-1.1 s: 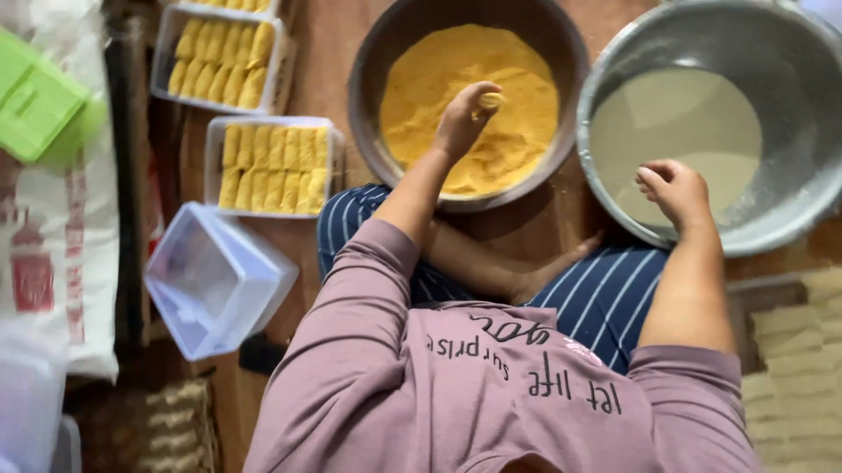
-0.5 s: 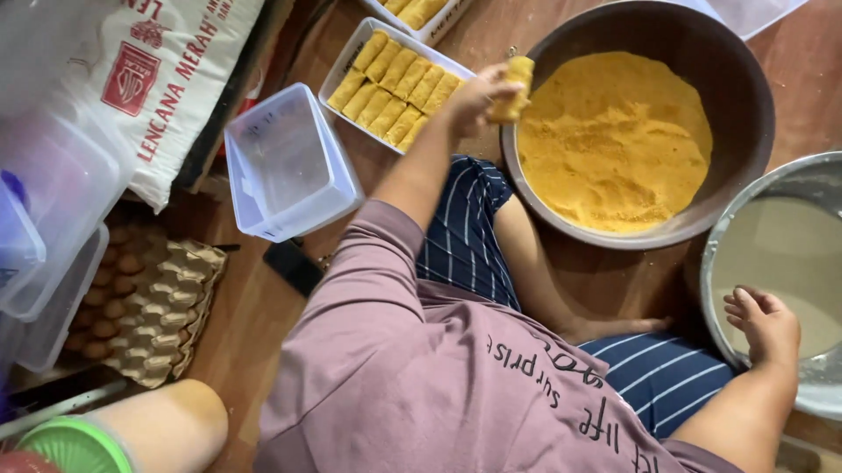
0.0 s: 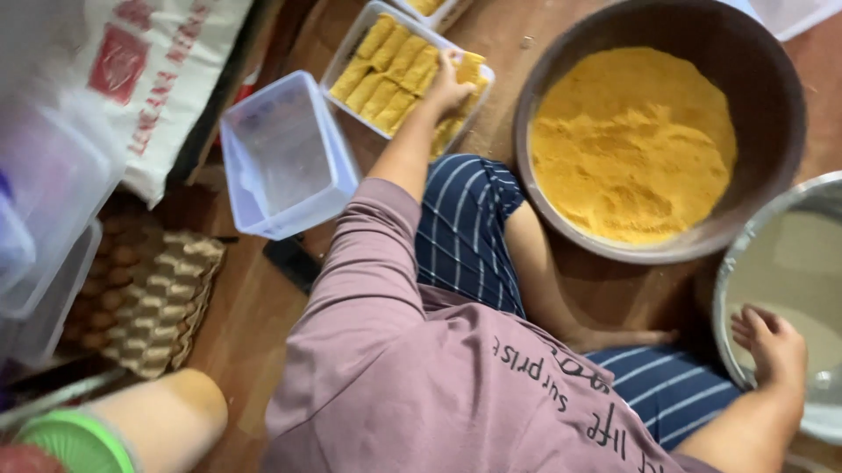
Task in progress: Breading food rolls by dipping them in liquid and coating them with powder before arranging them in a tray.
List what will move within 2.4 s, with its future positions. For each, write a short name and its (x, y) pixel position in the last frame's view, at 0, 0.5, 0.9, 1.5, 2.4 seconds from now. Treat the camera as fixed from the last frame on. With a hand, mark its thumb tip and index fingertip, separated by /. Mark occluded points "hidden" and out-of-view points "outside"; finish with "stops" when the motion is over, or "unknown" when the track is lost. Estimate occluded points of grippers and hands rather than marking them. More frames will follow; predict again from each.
breaded yellow roll: (466, 72) (459, 76) (445, 92) (438, 91) (438, 91)
left hand: (472, 87)/(456, 49) (483, 84)/(466, 65) (457, 102)/(436, 78) (409, 150)/(383, 154) (405, 119)/(377, 111)
right hand: (751, 311)/(748, 312) (753, 296)/(751, 298) (761, 276)/(761, 277) (775, 230)/(775, 228) (778, 230)/(779, 229)

